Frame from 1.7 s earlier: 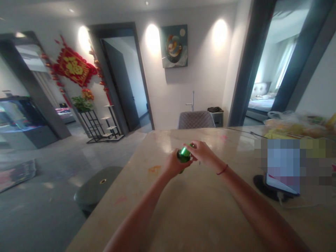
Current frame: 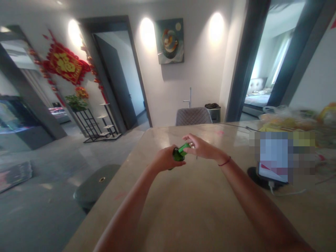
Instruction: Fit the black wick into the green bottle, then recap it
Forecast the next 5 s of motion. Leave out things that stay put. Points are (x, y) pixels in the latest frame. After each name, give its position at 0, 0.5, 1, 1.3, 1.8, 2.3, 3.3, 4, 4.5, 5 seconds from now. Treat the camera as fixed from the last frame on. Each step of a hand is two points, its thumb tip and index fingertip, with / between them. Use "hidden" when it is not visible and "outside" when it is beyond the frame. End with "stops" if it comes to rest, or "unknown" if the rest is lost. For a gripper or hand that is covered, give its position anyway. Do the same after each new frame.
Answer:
green bottle cap: (184, 148) (183, 149) (183, 147) (182, 147) (181, 146) (180, 146) (181, 147) (181, 147) (182, 147) (194, 135)
right hand: (184, 148)/(183, 141) (185, 148)/(184, 142) (186, 149)/(183, 140) (185, 146)/(183, 143) (184, 147)/(181, 137) (184, 147)/(183, 141) (186, 146)/(183, 137) (186, 148)/(184, 137) (186, 150)/(182, 140) (193, 141)/(192, 133)

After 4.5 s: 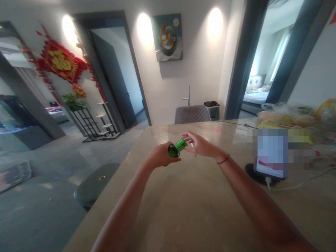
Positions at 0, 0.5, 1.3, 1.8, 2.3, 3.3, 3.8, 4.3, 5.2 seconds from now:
green glass bottle: (173, 151) (174, 151) (173, 151) (173, 145) (177, 138) (183, 154) stops
green bottle cap: (181, 145) (193, 133) (208, 149) (210, 151) stops
thin black wick: (195, 154) (195, 154) (195, 154) (195, 154) (195, 154) (195, 154) (195, 154) (195, 154) (200, 147)
left hand: (180, 160)/(174, 149) (180, 160)/(174, 149) (180, 159)/(174, 149) (181, 152)/(175, 142) (181, 141)/(175, 130) (184, 157)/(182, 146) (184, 160)/(181, 151) (181, 157)/(180, 150) (182, 160)/(180, 152)
right hand: (184, 148)/(180, 138) (192, 139)/(191, 131) (206, 155)/(205, 144) (182, 163)/(176, 150) (177, 151)/(177, 139) (183, 163)/(185, 152) (185, 167)/(180, 153) (192, 161)/(187, 154) (196, 155)/(195, 156)

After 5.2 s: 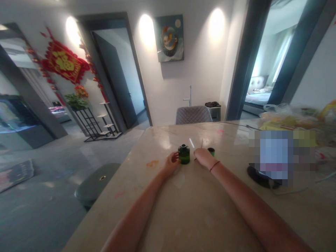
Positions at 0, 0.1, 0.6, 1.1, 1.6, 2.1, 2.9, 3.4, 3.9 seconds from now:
thin black wick: (201, 148) (207, 151) (197, 139) (201, 142) (199, 134) (193, 135) (200, 132) (191, 137) (189, 136)
left hand: (183, 161)/(181, 153) (183, 161)/(181, 153) (182, 161)/(181, 154) (182, 160)/(180, 153) (184, 153)/(183, 150) (177, 151)/(178, 151) (182, 157)/(178, 150) stops
right hand: (197, 156)/(196, 157) (197, 155)/(196, 157) (199, 132)/(198, 132) (202, 132)/(203, 132) (203, 128)/(205, 129) (191, 136)/(191, 138) (200, 130)/(201, 131) (187, 142)/(188, 143) (193, 148)/(190, 145)

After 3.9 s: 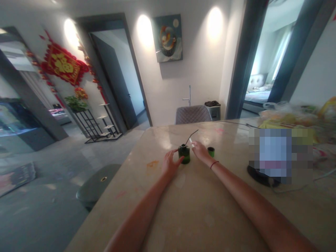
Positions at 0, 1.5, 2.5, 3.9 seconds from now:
short white stick: (191, 142) (208, 114) (185, 140) hidden
right hand: (193, 148)/(190, 144) (218, 109)/(217, 108) (187, 132)/(185, 132) (184, 144)/(183, 144)

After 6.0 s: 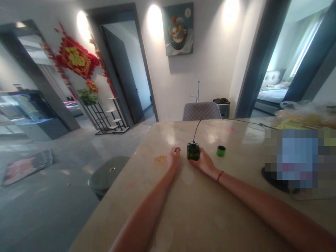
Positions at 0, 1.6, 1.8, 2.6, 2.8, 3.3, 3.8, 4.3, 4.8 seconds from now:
green glass bottle: hidden (192, 141) (193, 140) (196, 136) (199, 132) (197, 133) (196, 140) (195, 135) (195, 135)
thin black wick: hidden (195, 124) (195, 123) (197, 118) (204, 114) (198, 112) (202, 118) (203, 114) (196, 113)
left hand: (178, 150)/(181, 149) (180, 151)/(182, 151) (179, 151)/(182, 151) (178, 149)/(181, 148) (182, 145)/(184, 144) (183, 140)/(194, 144) (189, 142)/(194, 140) (183, 135)/(193, 138) (182, 134)/(194, 138)

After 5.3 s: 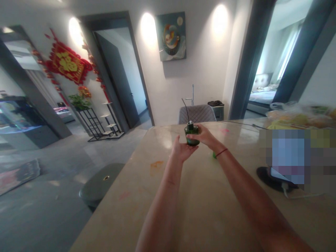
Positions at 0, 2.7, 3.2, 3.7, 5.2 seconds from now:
green glass bottle: (192, 135) (187, 144) (187, 141) (186, 139) (186, 139)
thin black wick: (188, 113) (186, 127) (186, 125) stops
left hand: (180, 135)/(193, 139) (167, 150)/(174, 149) (168, 150)/(174, 149) (168, 150)/(174, 149) (183, 153)/(178, 141)
right hand: (188, 136)/(190, 128) (188, 153)/(188, 149) unknown

